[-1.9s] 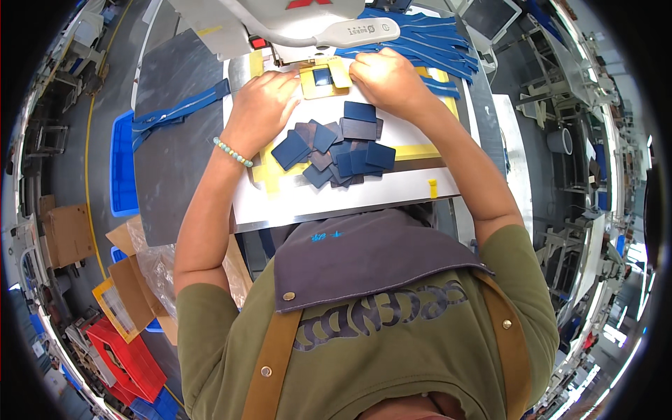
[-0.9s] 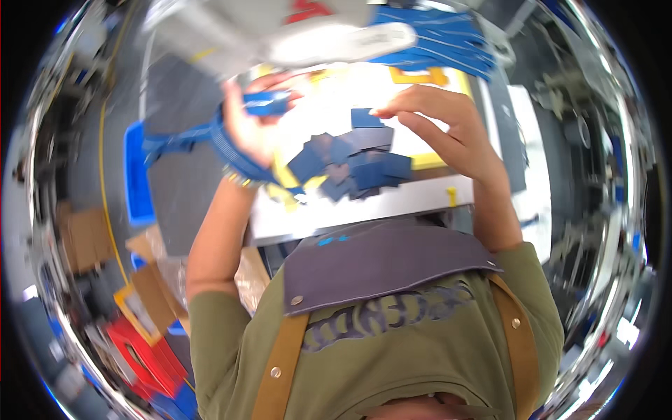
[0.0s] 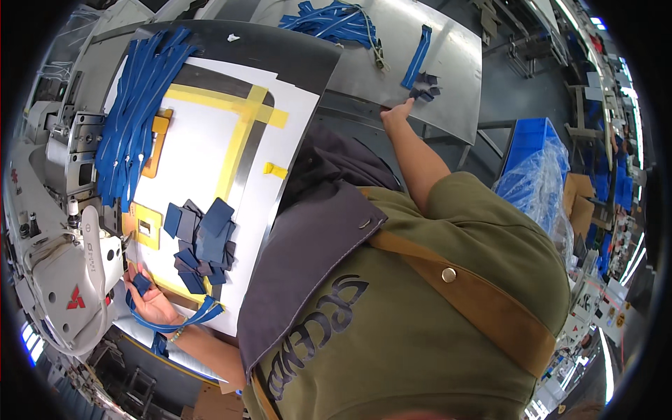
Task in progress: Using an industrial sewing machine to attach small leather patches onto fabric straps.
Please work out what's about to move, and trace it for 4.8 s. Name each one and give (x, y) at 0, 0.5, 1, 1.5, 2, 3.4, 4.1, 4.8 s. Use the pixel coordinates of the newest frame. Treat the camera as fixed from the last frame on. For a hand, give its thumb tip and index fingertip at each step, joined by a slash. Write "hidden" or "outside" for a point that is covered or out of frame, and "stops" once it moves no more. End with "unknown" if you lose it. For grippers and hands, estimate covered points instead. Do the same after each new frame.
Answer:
blue zipper strap: (163, 328) (168, 327) (169, 329) (160, 330) (154, 329) (171, 330) (171, 332) (143, 318)
metal side table: (404, 63) (398, 67) (408, 77) (400, 107) (404, 113) (378, 77) (375, 66) (233, 77)
left hand: (128, 283)/(126, 267) (127, 280)/(127, 264) (128, 283)/(129, 266) (121, 289)/(123, 268) (115, 289)/(116, 270) (124, 293)/(123, 272) (128, 295)/(127, 275) (157, 363)/(153, 363)
right hand: (414, 97)/(398, 98) (401, 117)/(383, 112) (417, 133)/(396, 129) (417, 142)/(395, 138) (416, 144)/(394, 138) (361, 118)/(347, 131) (381, 124)/(366, 135) outside

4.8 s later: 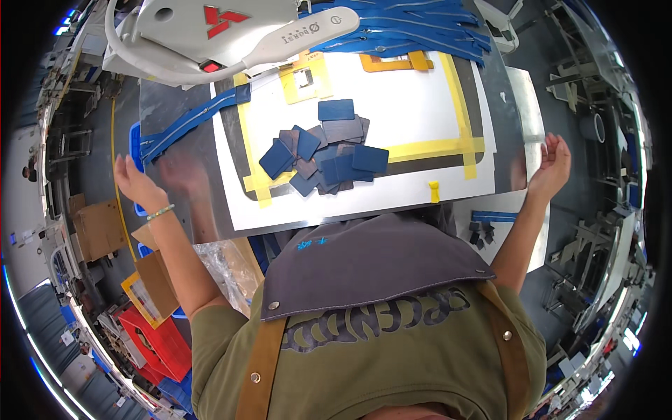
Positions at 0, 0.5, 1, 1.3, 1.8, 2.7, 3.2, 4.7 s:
navy leather patch: (336, 109) (336, 109) (337, 111) (340, 104) (323, 94) (296, 78) (306, 79) (303, 85)
yellow hinged sewing template: (304, 80) (304, 80) (304, 80) (304, 80) (304, 80) (314, 76) (318, 76) (307, 86)
left hand: (129, 157)/(125, 152) (263, 114)/(264, 85) (292, 144)/(290, 123) (306, 143)/(312, 121) (273, 137)/(279, 121) (284, 104)/(295, 88) (291, 103)/(303, 86) (292, 82)/(290, 85)
right hand: (562, 145)/(557, 135) (433, 86)/(429, 77) (357, 121)/(345, 103) (355, 104)/(344, 93) (343, 97)/(349, 90) (339, 83)/(322, 78) (345, 79)/(329, 76) (325, 95)/(312, 88)

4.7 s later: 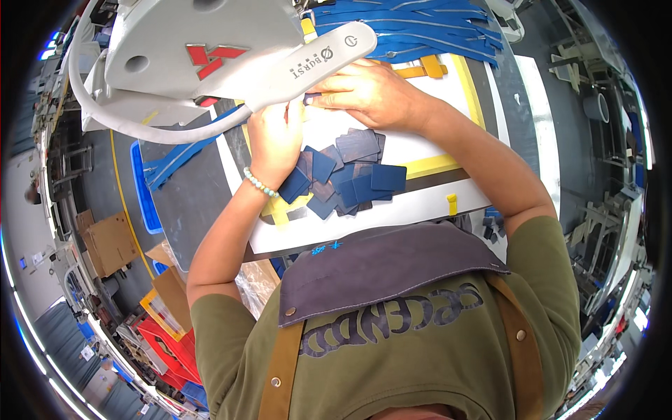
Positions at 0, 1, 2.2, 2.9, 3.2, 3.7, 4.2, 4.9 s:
blue zipper strap: hidden hidden hidden (361, 75) (362, 75) (388, 72) (380, 72) (373, 74)
yellow hinged sewing template: (315, 104) (323, 101) (297, 111) (297, 111) (297, 111) (297, 111) (302, 109) (309, 107)
left hand: (296, 96)/(295, 99) (295, 94)/(291, 97) (290, 117)/(289, 111) (306, 122)/(307, 103) (316, 125)/(313, 101) (310, 120)/(312, 100) stops

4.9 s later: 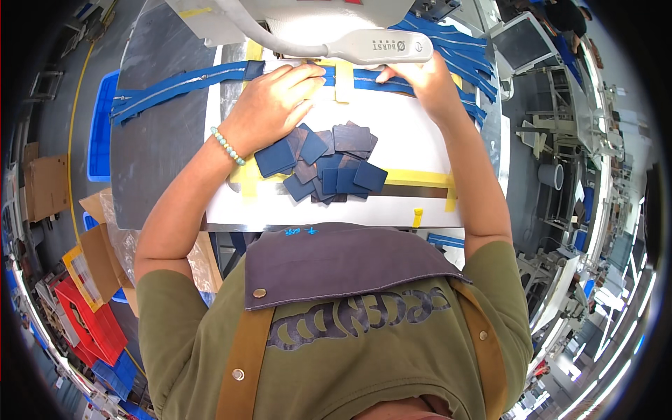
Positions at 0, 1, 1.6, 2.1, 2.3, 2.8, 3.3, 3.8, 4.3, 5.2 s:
blue zipper strap: (386, 82) (428, 90) (431, 91) (430, 91) (429, 91) (426, 90) stops
yellow hinged sewing template: (338, 84) (336, 85) (342, 83) (340, 85) (328, 88) (323, 89) (335, 86) stops
left hand: (309, 100)/(318, 82) (310, 100)/(318, 83) (310, 101)/(319, 84) (309, 101)/(316, 84) (298, 104)/(306, 83) (292, 117)/(309, 82) (308, 112)/(317, 85) (315, 101)/(319, 88) (302, 105)/(314, 87) (293, 100)/(318, 89)
right hand: (390, 59)/(373, 49) (366, 94)/(353, 82) (367, 90)/(358, 83) (362, 96)/(349, 79) (354, 107)/(337, 84) (346, 113)/(327, 86) (361, 99)/(346, 82) (357, 106)/(338, 90) (349, 105)/(340, 89) (355, 108)/(342, 88)

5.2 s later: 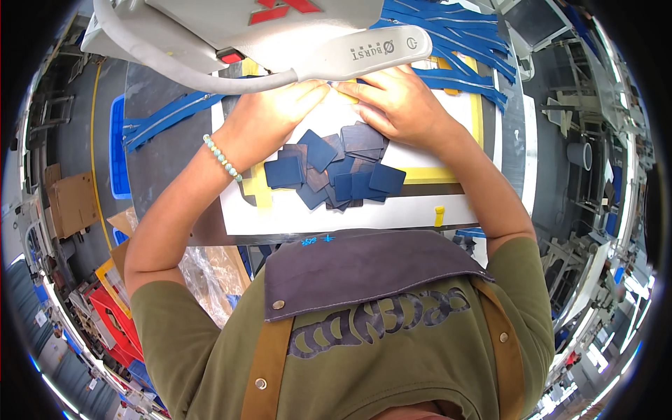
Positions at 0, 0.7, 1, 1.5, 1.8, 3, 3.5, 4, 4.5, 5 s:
blue zipper strap: (433, 79) (442, 76) (442, 76) (449, 69) (448, 69) (279, 181) (156, 107) (166, 108) stops
navy leather patch: hidden hidden hidden hidden hidden (244, 94) (218, 79) (211, 92) stops
navy leather patch: hidden hidden (402, 190) (402, 190) (402, 190) (402, 190) (402, 190) (404, 199) (381, 170) (374, 156)
yellow hinged sewing template: (334, 90) (337, 87) (336, 83) (325, 85) (318, 82) (324, 80) stops
left hand: (297, 107)/(321, 91) (300, 106)/(320, 90) (300, 104)/(318, 89) (292, 99)/(314, 80) (278, 106)/(300, 83) (309, 131)/(292, 106) (122, 99)/(134, 86) (164, 116)/(131, 102) (338, 215)/(366, 145) (355, 159)/(352, 144)
right hand: (363, 108)/(346, 88) (373, 109)/(359, 89) (370, 107)/(358, 87) (369, 99)/(356, 76) (368, 95)/(358, 73) (334, 266)/(305, 245) (403, 213)/(387, 189) (420, 214)/(415, 182) (386, 176)/(387, 159) (387, 162)/(385, 155)

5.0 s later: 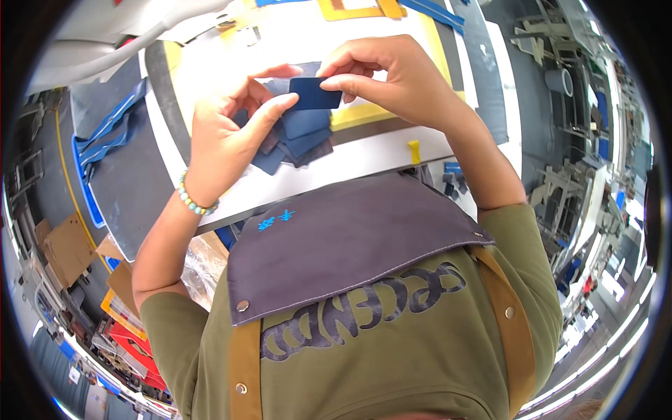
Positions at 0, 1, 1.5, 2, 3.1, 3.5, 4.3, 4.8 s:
navy leather patch: (314, 93) (234, 50) (248, 37) (253, 38) (249, 45) stops
yellow hinged sewing template: (245, 37) (258, 38) (265, 29) (258, 40) (262, 33) (261, 40) (269, 36) (268, 38)
left hand: (291, 102)/(286, 87) (218, 86)/(232, 60) (228, 69)/(239, 47) (232, 69)/(241, 50) (221, 61)/(217, 57) (230, 43)/(223, 57) (235, 37)/(239, 45) (225, 36)/(227, 46)
right hand: (330, 96)/(327, 89) (279, 30)/(265, 20) (293, 30)/(267, 25) (290, 43)/(267, 37) (289, 25)/(269, 18) (285, 37)/(264, 30) (288, 31)/(268, 25) (286, 37)/(267, 30)

